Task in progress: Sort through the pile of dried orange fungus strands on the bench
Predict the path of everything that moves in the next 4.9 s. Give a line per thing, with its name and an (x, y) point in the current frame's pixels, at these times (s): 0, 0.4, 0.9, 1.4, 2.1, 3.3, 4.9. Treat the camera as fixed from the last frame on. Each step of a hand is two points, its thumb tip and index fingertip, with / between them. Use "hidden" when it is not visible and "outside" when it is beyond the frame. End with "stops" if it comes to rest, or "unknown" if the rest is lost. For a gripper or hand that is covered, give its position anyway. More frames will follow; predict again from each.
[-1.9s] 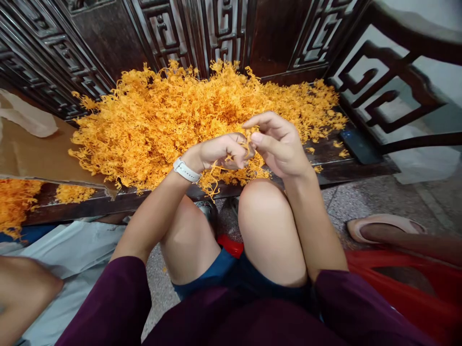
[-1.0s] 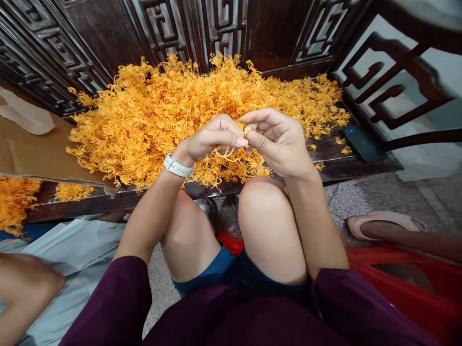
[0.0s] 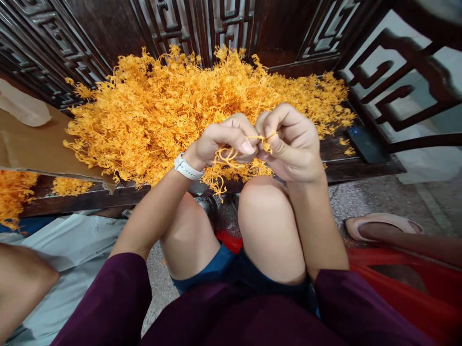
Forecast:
small tangle of orange fungus strands: (231, 157) (230, 157) (219, 153) (204, 140) (224, 149) hidden hidden
branching clump of orange fungus strands: hidden hidden hidden hidden hidden (301, 199) (387, 23)
left hand: (266, 141)/(227, 147) (256, 148)/(224, 154) (249, 141)/(218, 149) (223, 79)/(201, 122) (195, 73)/(215, 86) (236, 120)/(235, 123) (256, 124)/(247, 97)
right hand: (270, 136)/(269, 134) (267, 139)/(262, 130) (251, 146)/(250, 140) (266, 159)/(259, 155) (236, 142)/(230, 128) (298, 201)/(304, 201) outside

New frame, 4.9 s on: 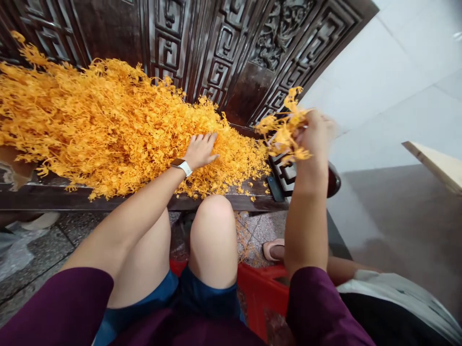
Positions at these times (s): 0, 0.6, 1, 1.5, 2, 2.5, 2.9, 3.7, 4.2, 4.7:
branching clump of orange fungus strands: (284, 130) (229, 130) (206, 147) (207, 159) (210, 164) (217, 158) (216, 165) (215, 163) (219, 164) (215, 167)
left hand: (220, 154)/(217, 133) (231, 147)/(223, 137) (215, 111)/(216, 128) (198, 91)/(220, 121) (231, 148)/(226, 159) (234, 132)/(216, 150) (239, 158)/(211, 162) (221, 148)/(219, 153) (218, 158)/(214, 163) (234, 153)/(213, 156)
right hand: (304, 108)/(306, 121) (229, 141)/(226, 144) (211, 156)/(214, 158) (203, 167)/(210, 169) (214, 157)/(215, 160) (216, 156)/(222, 165) (240, 149)/(237, 159) (227, 154)/(231, 153) (244, 146)/(238, 159) (244, 147)/(238, 161)

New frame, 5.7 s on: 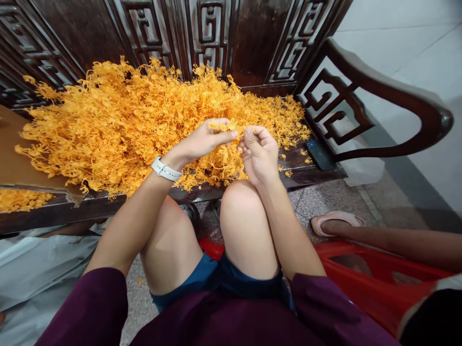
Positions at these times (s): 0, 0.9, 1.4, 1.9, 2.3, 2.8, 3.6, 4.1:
branching clump of orange fungus strands: (224, 156) (222, 162) (224, 166) (222, 167) (222, 163) (219, 155) (218, 164) (216, 165)
left hand: (246, 134)/(233, 139) (248, 123)/(229, 141) (245, 138)/(235, 149) (248, 132)/(224, 146) (246, 114)/(227, 139) (244, 133)/(233, 130) (229, 151)/(229, 153) (241, 151)/(233, 153)
right hand: (246, 127)/(248, 133) (243, 127)/(246, 140) (245, 130)/(248, 138) (256, 145)/(258, 145) (265, 135)/(255, 135) (286, 110)/(278, 111) (238, 136)/(240, 142) (237, 134)/(242, 142)

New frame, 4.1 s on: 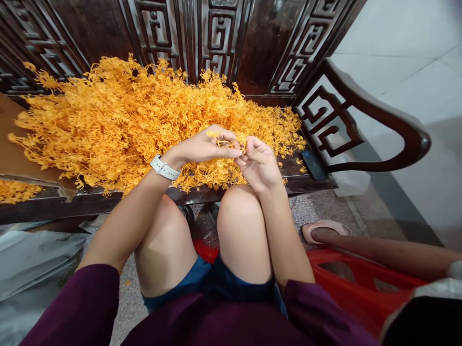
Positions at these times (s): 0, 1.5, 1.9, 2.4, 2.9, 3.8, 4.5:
branching clump of orange fungus strands: (220, 168) (212, 170) (208, 180) (208, 185) (215, 189) (221, 169) (216, 169)
left hand: (245, 157)/(237, 158) (230, 159)/(226, 162) (238, 158)/(221, 159) (241, 162)/(223, 164) (237, 154)/(220, 164) (240, 146)/(235, 155) (244, 143)/(236, 151)
right hand: (243, 140)/(246, 148) (238, 142)/(240, 147) (247, 142)/(248, 151) (255, 153)/(253, 154) (283, 144)/(276, 154) (259, 154)/(264, 151) (274, 145)/(266, 143)

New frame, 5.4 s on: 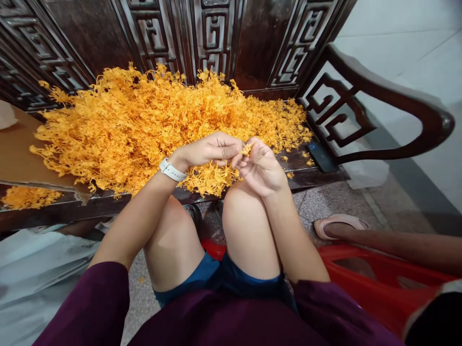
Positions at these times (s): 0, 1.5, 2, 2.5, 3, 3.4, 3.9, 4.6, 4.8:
branching clump of orange fungus strands: (214, 177) (221, 159) (227, 160) (225, 163) (219, 148) (223, 153) (233, 160) (247, 157) (222, 148)
left hand: (248, 148)/(231, 168) (240, 138)/(232, 133) (246, 145)/(246, 141) (246, 140)/(236, 155) (219, 110)/(222, 116) (235, 119)/(240, 127) (256, 128)/(238, 147) (245, 108)/(236, 138) (213, 89)/(209, 119)
right hand: (245, 139)/(249, 147) (235, 146)/(240, 144) (246, 142)/(247, 147) (250, 148)/(253, 150) (265, 166)/(254, 170) (242, 139)/(239, 140) (245, 139)/(247, 149) (267, 146)/(268, 160) (253, 191)/(258, 194)

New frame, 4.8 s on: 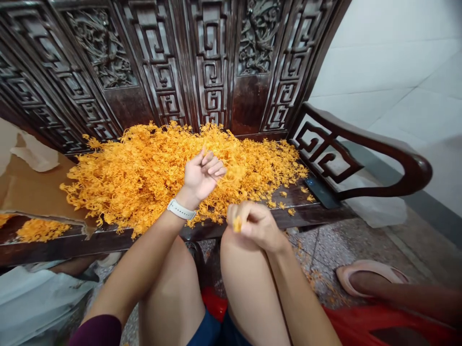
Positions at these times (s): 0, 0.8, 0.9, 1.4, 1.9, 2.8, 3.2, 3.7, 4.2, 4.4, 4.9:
branching clump of orange fungus strands: (214, 187) (224, 204) (220, 201) (213, 189) (217, 192) (226, 201) (217, 193) (221, 198) (215, 195) (223, 193) (222, 203)
left hand: (207, 144)/(204, 165) (226, 145)/(225, 171) (223, 144)/(227, 172) (213, 157)/(203, 163) (209, 160)/(211, 167) (231, 196)/(223, 200) (214, 175)/(208, 181) (224, 181)/(219, 189) (218, 176)/(209, 179) (218, 172)/(216, 176) (231, 183)/(225, 187)
right hand: (237, 229)/(244, 232) (235, 189)/(235, 179) (234, 182)/(234, 181) (225, 189)/(224, 178) (229, 186)/(230, 189) (234, 191)/(245, 188) (239, 195)/(241, 191) (243, 181)/(233, 182) (231, 218)/(228, 221) (234, 247)/(224, 245) (225, 191)/(229, 189)

